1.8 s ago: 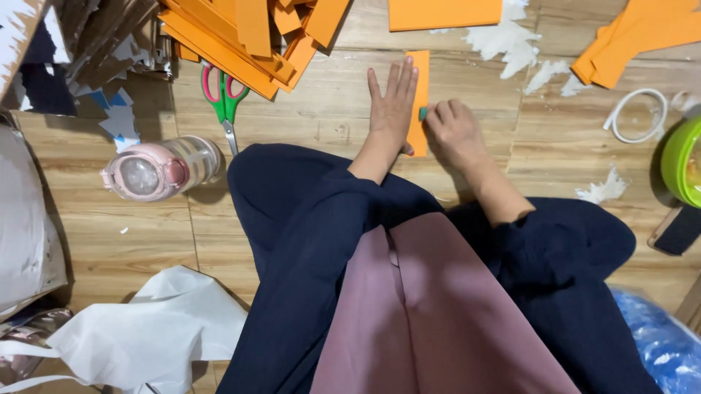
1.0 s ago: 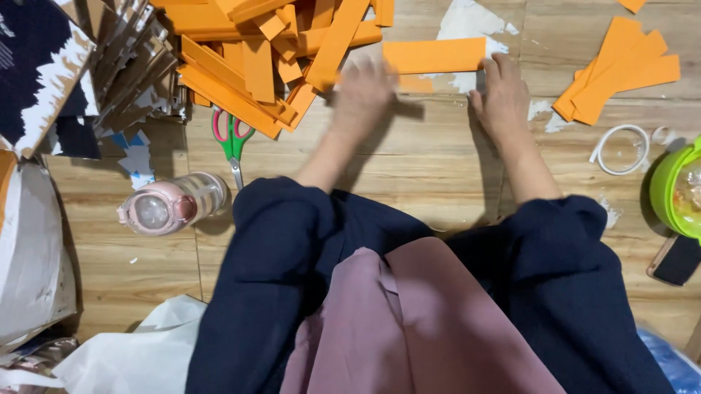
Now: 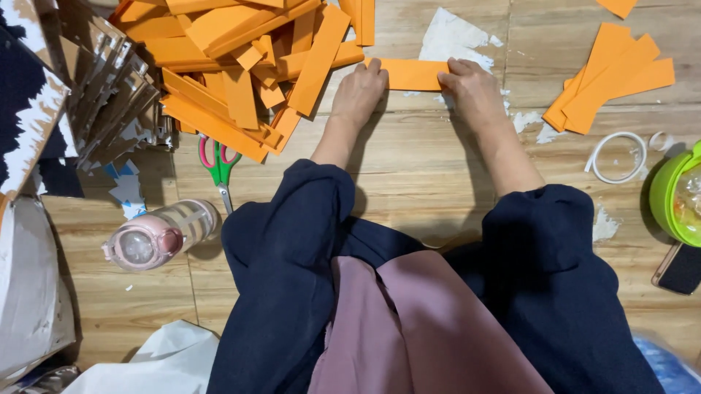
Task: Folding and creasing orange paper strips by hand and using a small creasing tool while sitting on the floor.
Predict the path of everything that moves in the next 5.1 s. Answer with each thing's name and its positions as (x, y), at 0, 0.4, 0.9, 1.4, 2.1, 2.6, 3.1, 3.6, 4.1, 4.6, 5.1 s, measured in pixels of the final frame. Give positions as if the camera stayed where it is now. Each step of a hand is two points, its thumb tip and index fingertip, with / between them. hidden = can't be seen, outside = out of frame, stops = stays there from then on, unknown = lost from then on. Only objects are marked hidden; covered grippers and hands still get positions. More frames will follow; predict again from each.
orange paper strip: (415, 74) (418, 68) (419, 59) (421, 59) (426, 175) (419, 164) (419, 181) (418, 175) (417, 169) stops
stack of orange paper strips: (415, 76) (417, 71) (420, 74) (422, 74) (428, 91) stops
left hand: (372, 82)/(375, 79) (378, 81)/(379, 69) (379, 69)/(377, 59) (386, 77)/(383, 56) (392, 198)/(385, 176) (386, 181)/(384, 172) (380, 179)/(384, 167) (380, 177)/(375, 185) (380, 177)/(376, 182) (376, 169)/(375, 172) (425, 225)/(431, 175)
right hand: (449, 86)/(443, 78) (454, 79)/(444, 69) (455, 66)/(449, 54) (462, 60)/(451, 55) (457, 179)/(464, 161) (444, 177)/(460, 163) (413, 182)/(414, 178) (409, 179)/(420, 185) (408, 177)/(414, 179) (410, 172)/(414, 173) (423, 166)/(424, 168)

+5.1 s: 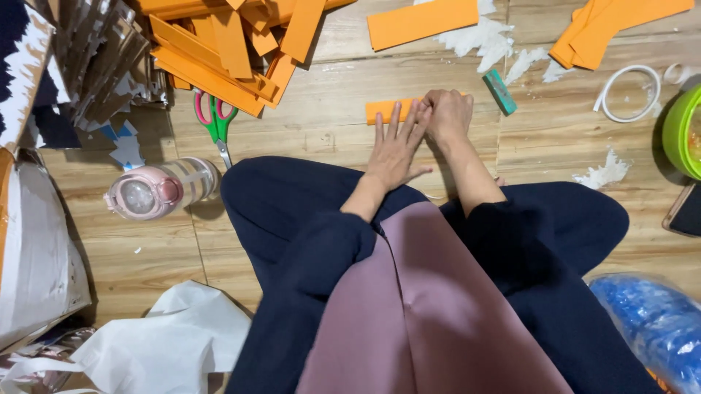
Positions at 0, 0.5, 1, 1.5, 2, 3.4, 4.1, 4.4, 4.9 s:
orange paper strip: (414, 111) (414, 109) (414, 108) (414, 107) (417, 108) (415, 113) (400, 110) (393, 118) (394, 114)
right hand: (423, 111)/(424, 113) (449, 118)/(451, 113) (453, 112)/(455, 109) (462, 114)/(465, 110) (471, 110)/(475, 106) (431, 141)/(453, 116) (412, 153)/(418, 147) (406, 159)/(419, 149) (482, 111)/(495, 95)

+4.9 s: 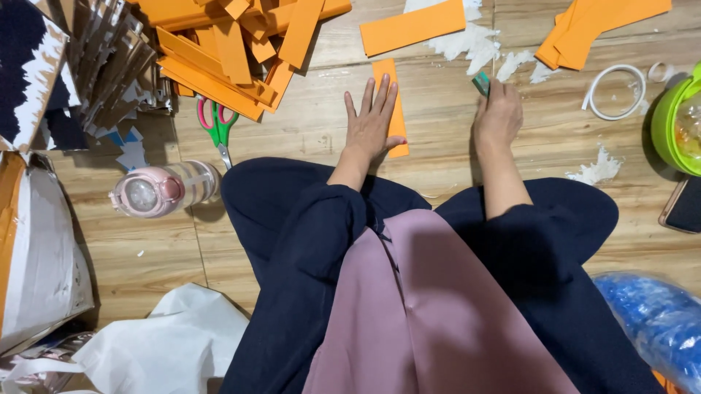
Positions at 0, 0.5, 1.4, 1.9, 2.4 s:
teal creasing tool: (484, 86) (398, 132) (402, 117) (417, 163) (406, 121)
left hand: (405, 142)/(395, 86) (397, 150)/(383, 81) stops
right hand: (476, 101)/(487, 85) (405, 137)/(400, 117) (407, 114)/(404, 106) (429, 164)/(423, 158) (408, 125)/(411, 115)

